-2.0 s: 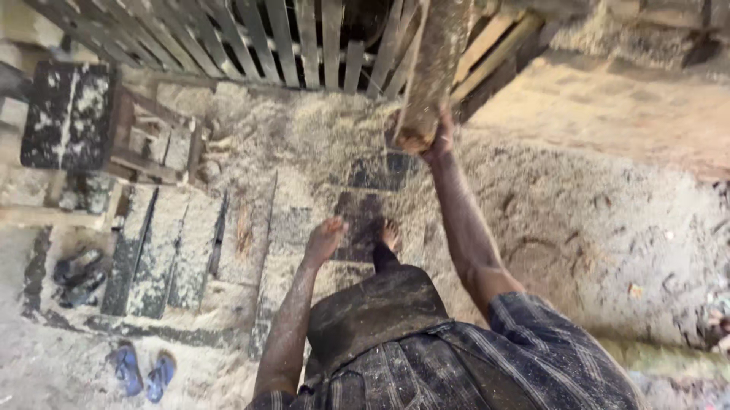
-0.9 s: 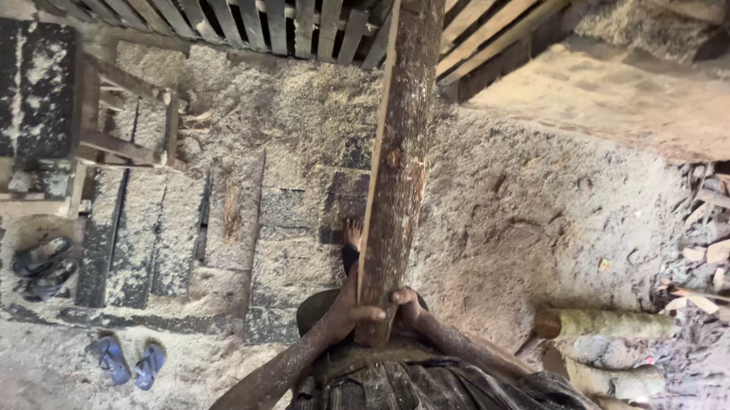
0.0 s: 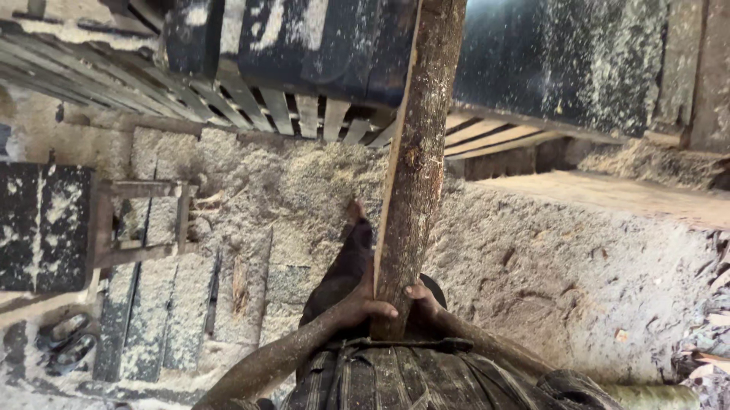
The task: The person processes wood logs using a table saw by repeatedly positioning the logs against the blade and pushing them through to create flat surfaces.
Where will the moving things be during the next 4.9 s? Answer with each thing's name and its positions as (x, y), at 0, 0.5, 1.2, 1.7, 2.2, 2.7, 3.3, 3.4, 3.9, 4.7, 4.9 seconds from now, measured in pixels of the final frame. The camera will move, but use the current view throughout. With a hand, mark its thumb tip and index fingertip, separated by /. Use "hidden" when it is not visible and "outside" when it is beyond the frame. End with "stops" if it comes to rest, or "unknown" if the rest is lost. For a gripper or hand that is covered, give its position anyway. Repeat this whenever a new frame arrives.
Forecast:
brown log with a sawn side: (417, 154) (415, 106) (393, 32) (401, 13) hidden hidden hidden hidden hidden hidden hidden
thick mottled log: hidden hidden hidden hidden hidden outside (713, 45) (680, 59) (536, 155) (513, 215) (474, 223)
slender grey log with orange patches: hidden hidden hidden hidden outside outside outside (706, 144) (667, 200) (722, 183) (722, 183)
left hand: (394, 315)/(390, 252) (380, 259)/(372, 210) (365, 167)/(359, 129) (365, 132)/(345, 114) (665, 189)/(635, 141) outside (659, 87)/(652, 22) (593, 116)/(602, 65) (485, 245)/(464, 209) (463, 312)/(456, 279) (447, 354)/(436, 311)
right hand: (415, 289)/(420, 266) (398, 232)/(378, 240) (387, 154)/(394, 131) (484, 165)/(504, 136) outside outside outside (687, 193)/outside (659, 300)/(678, 261) (469, 311)/(508, 261) (443, 349)/(489, 294)

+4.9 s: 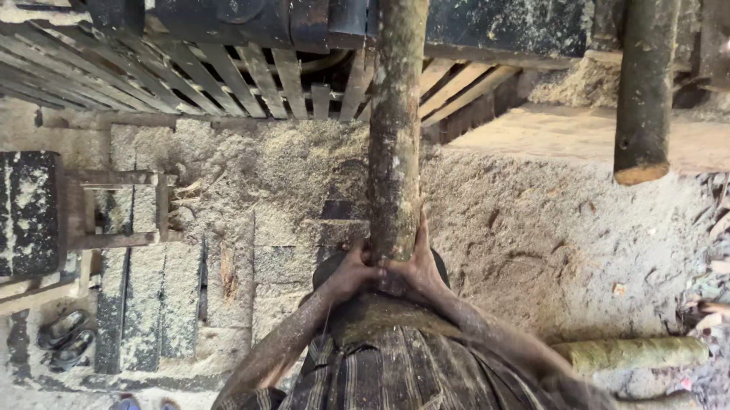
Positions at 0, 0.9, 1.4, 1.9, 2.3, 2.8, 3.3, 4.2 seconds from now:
thick mottled log: (397, 125) (381, 90) (379, 38) outside outside outside outside outside
black metal saw fence: (257, 23) (257, 23) (257, 23) (257, 23) (257, 23) (257, 23) outside outside
left hand: (386, 271)/(379, 234) (371, 261)/(366, 212) (366, 193)/(361, 164) (375, 99)/(369, 84) (374, 20)/(368, 15) outside (287, 56)/(234, 24) (290, 104)/(270, 88)
right hand: (380, 264)/(428, 208) (363, 241)/(415, 189) (361, 172)/(407, 123) (380, 77)/(414, 24) outside outside (335, 123)/(316, 78) (349, 32)/outside

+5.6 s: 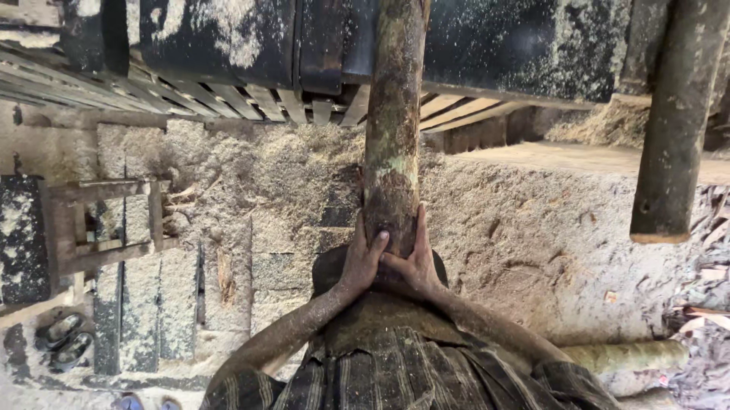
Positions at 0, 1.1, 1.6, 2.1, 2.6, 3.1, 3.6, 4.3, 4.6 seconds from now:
thick mottled log: (395, 125) outside outside outside outside (464, 10) (394, 106) (410, 69) (396, 7)
left hand: (385, 234)/(365, 210) (387, 82)/(363, 62) outside outside outside (378, 93)/(351, 63) (407, 262)/(375, 221) (409, 225)/(371, 178) (377, 121)/(353, 91)
right hand: (382, 259)/(426, 208) (384, 115)/(431, 62) outside outside outside (434, 58)/(487, 14) (371, 226)/(415, 164) (381, 180)/(423, 130) (366, 85)/(417, 47)

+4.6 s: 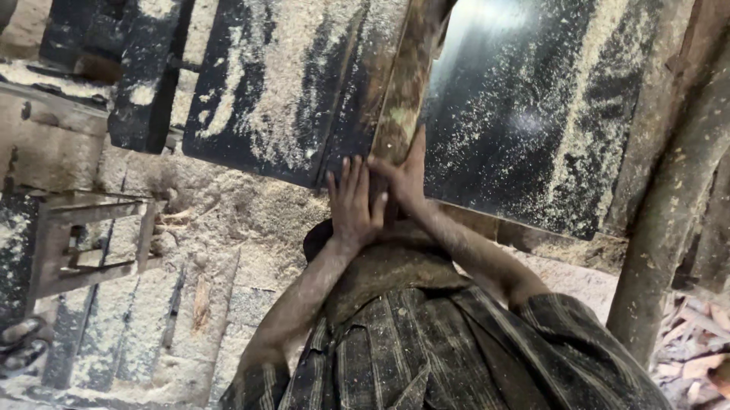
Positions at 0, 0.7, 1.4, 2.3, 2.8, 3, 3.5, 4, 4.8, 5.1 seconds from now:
thick mottled log: (408, 91) (361, 43) hidden hidden hidden hidden hidden hidden hidden hidden
slender grey log with orange patches: (667, 199) (639, 230) (428, 283) (363, 315) (363, 292) (363, 268) (370, 191) (374, 181) (383, 145) (397, 103)
left hand: (382, 193)/(361, 162) (370, 118)/(347, 100) (386, 393)/(397, 369) outside/(366, 409) (342, 408)/(354, 394) (346, 388)/(359, 370) (353, 303)/(369, 295) (357, 305)/(349, 276) (365, 235)/(361, 215) (375, 184)/(376, 170)
right hand: (374, 160)/(424, 126) (618, 265)/(650, 232) (386, 343)/(449, 302) outside/(386, 357) outside/(379, 343) (336, 385)/(381, 316) (347, 293)/(392, 235) (357, 297)/(395, 250) (381, 212)/(408, 184) (405, 132)/(417, 114)

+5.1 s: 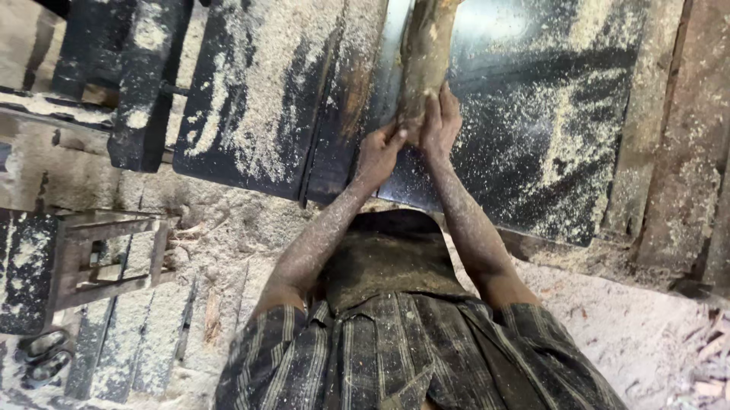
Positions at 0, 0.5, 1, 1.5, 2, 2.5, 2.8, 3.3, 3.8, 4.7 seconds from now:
slender grey log with orange patches: (427, 63) outside (502, 8) (497, 154) (426, 306) (412, 356) (412, 369) (411, 351) (408, 290) (418, 215)
left hand: (405, 135)/(404, 126) (386, 187)/(385, 176) (374, 241)/(375, 232) (394, 261)/(393, 249) outside/(386, 389) outside outside outside outside/(360, 403) (387, 328)/(373, 288)
right hand: (431, 95)/(442, 82) outside (534, 134)/(534, 131) (471, 177)/(505, 155) (376, 384)/(434, 335) outside/(419, 403) outside outside (353, 404)/(409, 351) (400, 267)/(424, 241)

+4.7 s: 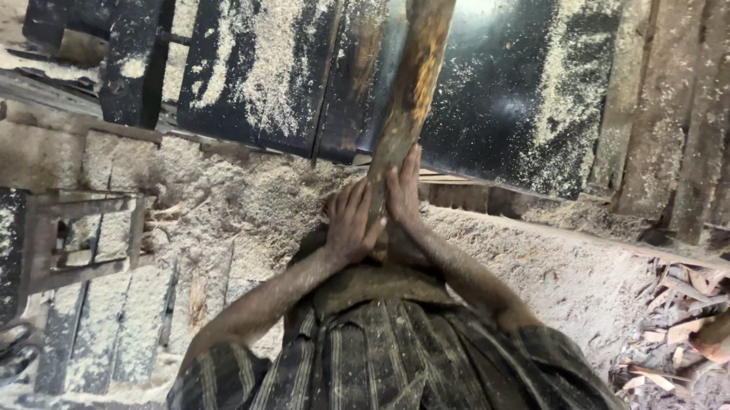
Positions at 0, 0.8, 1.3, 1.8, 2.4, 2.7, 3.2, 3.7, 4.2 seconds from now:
slender grey log with orange patches: (411, 108) (416, 42) (428, 52) (440, 63) (425, 213) (388, 264) (382, 240) (355, 128) (364, 42)
left hand: (382, 222)/(366, 185) (395, 26)/(381, 11) (402, 96)/(376, 65) (363, 215)/(347, 200) (402, 351)/(381, 306) outside/(342, 382) outside/(334, 361) (322, 296)/(314, 249) (305, 124)/(284, 103)
right hand: (393, 167)/(416, 146) (441, 79)/(439, 63) (490, 116)/(498, 98) (508, 87)/(511, 79) (382, 272)/(429, 226) (341, 364)/(394, 297) (330, 340)/(392, 279) (309, 213)/(367, 169) (333, 77)/(357, 47)

